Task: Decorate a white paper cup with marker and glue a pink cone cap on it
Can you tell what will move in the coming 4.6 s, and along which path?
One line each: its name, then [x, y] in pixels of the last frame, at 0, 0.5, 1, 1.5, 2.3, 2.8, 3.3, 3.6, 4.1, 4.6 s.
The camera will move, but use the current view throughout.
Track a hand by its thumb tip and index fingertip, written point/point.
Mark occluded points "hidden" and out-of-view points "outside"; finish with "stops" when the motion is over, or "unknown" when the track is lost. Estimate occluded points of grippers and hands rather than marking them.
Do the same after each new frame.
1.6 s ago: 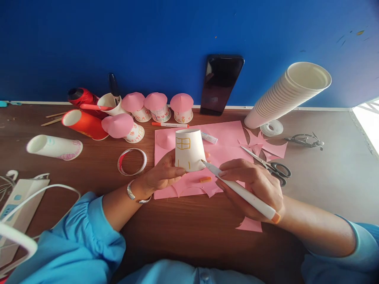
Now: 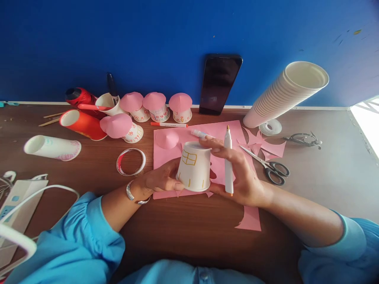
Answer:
white paper cup with drawn windows: [194, 166] [201, 159] [192, 149] [193, 150] [194, 151] [194, 151] [193, 153] [198, 164] [195, 151] [192, 148]
white marker with orange end: [229, 162] [225, 161] [260, 216] [242, 202] [239, 199] [239, 202] [248, 158] [231, 155] [235, 153] [249, 208]
left hand: [188, 191]/[212, 175] [206, 184]/[209, 152] [192, 171]/[203, 147] [196, 174]/[203, 150] [197, 175]/[204, 148] [197, 174]/[204, 150] [191, 175]/[203, 151] [189, 189]/[212, 164] [196, 174]/[203, 150] [196, 168]/[204, 148]
right hand: [203, 186]/[209, 154] [206, 177]/[207, 145] [231, 190]/[222, 192] [219, 182]/[219, 186] [218, 181]/[219, 184] [217, 182]/[217, 189] [214, 185]/[223, 151] [206, 182]/[210, 148] [207, 181]/[216, 142] [223, 187]/[218, 190]

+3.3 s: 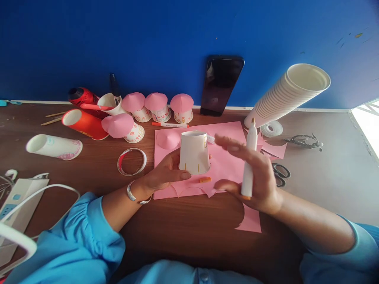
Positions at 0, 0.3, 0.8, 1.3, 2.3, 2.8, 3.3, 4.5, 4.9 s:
white paper cup with drawn windows: [194, 153] [199, 164] [196, 151] [193, 148] [194, 149] [194, 149] [195, 149] [191, 151] [191, 151]
white marker with orange end: [249, 159] [232, 156] [236, 154] [249, 209] [232, 197] [231, 195] [232, 201] [238, 199] [237, 198]
left hand: [192, 175]/[204, 152] [189, 189]/[213, 165] [197, 174]/[204, 150] [197, 168]/[205, 148] [198, 171]/[207, 149] [198, 171]/[207, 151] [199, 171]/[206, 147] [188, 171]/[199, 154] [192, 171]/[201, 157]
right hand: [215, 186]/[225, 152] [207, 183]/[211, 149] [208, 182]/[218, 143] [224, 188]/[219, 190] [218, 182]/[214, 182] [221, 184]/[213, 182] [219, 187]/[213, 186] [221, 184]/[216, 184] [221, 183]/[216, 183]

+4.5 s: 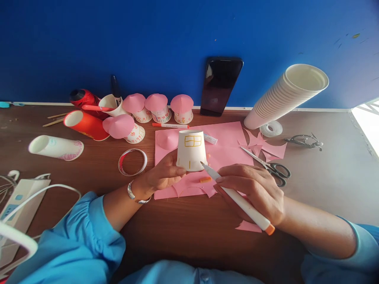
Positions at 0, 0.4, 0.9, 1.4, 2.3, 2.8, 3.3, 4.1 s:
white paper cup with drawn windows: [191, 151] [191, 151] [192, 152] [192, 151] [192, 151] [196, 157] [198, 154] [200, 152]
white marker with orange end: [238, 198] [237, 197] [237, 197] [240, 204] [235, 157] [229, 157] [233, 152] [227, 152]
left hand: [189, 171]/[200, 154] [192, 171]/[201, 157] [192, 171]/[203, 153] [193, 172]/[204, 154] [192, 173]/[202, 150] [203, 186]/[204, 146] [199, 178]/[202, 150] [202, 174]/[193, 142]
right hand: [221, 183]/[216, 183] [221, 183]/[216, 183] [221, 183]/[215, 183] [221, 187]/[216, 191] [207, 176]/[221, 149] [208, 174]/[215, 155] [211, 170]/[220, 148] [206, 169]/[214, 149]

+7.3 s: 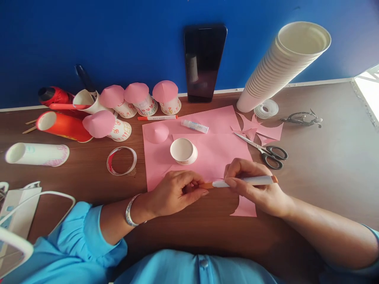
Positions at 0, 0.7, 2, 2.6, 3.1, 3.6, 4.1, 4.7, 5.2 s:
white paper cup with drawn windows: [184, 151] [184, 151] [186, 152] [188, 152] [191, 147] [190, 144] [184, 140] [189, 147] [183, 142]
white marker with orange end: [244, 181] [246, 175] [221, 149] [226, 144] [228, 141] [224, 144] [233, 139] [212, 167] [222, 123]
small orange marker cap: [205, 185] [213, 154] [211, 129] [213, 130] [214, 127] [208, 131] [216, 124] hidden hidden
left hand: [206, 189]/[203, 187] [192, 180]/[178, 166] [193, 174]/[183, 142] [199, 175]/[184, 140] [197, 166]/[186, 143] [186, 154]/[183, 140] [182, 155]/[172, 134] [185, 177]/[181, 180] [200, 177]/[186, 179]
right hand: [224, 178]/[234, 186] [227, 171]/[227, 168] [221, 156]/[218, 143] [231, 150]/[224, 138] [233, 147]/[226, 137] [231, 151]/[221, 140] [238, 150]/[232, 139] [227, 157]/[215, 161] [210, 147]/[205, 130]

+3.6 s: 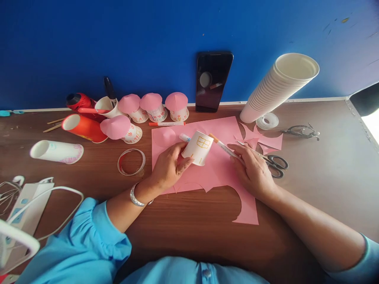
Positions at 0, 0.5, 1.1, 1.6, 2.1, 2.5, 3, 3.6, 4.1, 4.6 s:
white paper cup with drawn windows: [197, 148] [193, 145] [197, 151] [191, 147] [181, 148] [184, 148] [188, 148] [192, 152] [185, 151] [183, 145]
white marker with orange end: [229, 151] [237, 146] [219, 169] [228, 131] [196, 130] [204, 129] [210, 129] [222, 127] [218, 127] [223, 132]
small orange marker cap: [214, 138] [222, 132] hidden hidden hidden hidden hidden [191, 180] stops
left hand: [194, 158]/[190, 145] [191, 158]/[182, 139] [193, 178]/[189, 181] [205, 180]/[192, 182] [205, 179]/[188, 178] [205, 176]/[190, 175] [200, 171]/[197, 172] [170, 156]/[181, 133] [189, 175]/[195, 142] [191, 165]/[188, 138]
right hand: [235, 157]/[226, 146] [242, 156]/[236, 146] [233, 160]/[222, 164] [216, 152]/[212, 137] [208, 152]/[190, 140] [199, 167]/[193, 140] [198, 164]/[198, 138] [206, 170]/[206, 139] [207, 160]/[203, 137] unknown

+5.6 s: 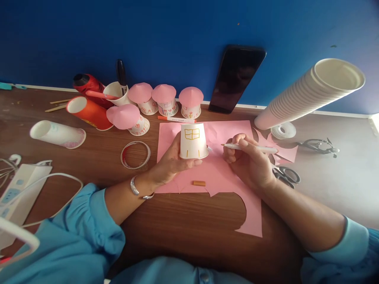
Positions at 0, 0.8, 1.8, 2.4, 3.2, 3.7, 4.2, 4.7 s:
white marker with orange end: [250, 148] [248, 145] [243, 152] [244, 166] [243, 173] [243, 173] [242, 172] [244, 175]
right hand: [238, 140]/[239, 149] [232, 140]/[231, 149] [220, 152]/[223, 154] [216, 162]/[221, 163] [214, 164]/[216, 165] [213, 163]/[216, 164] [212, 162]/[216, 163] [215, 165]/[219, 167]

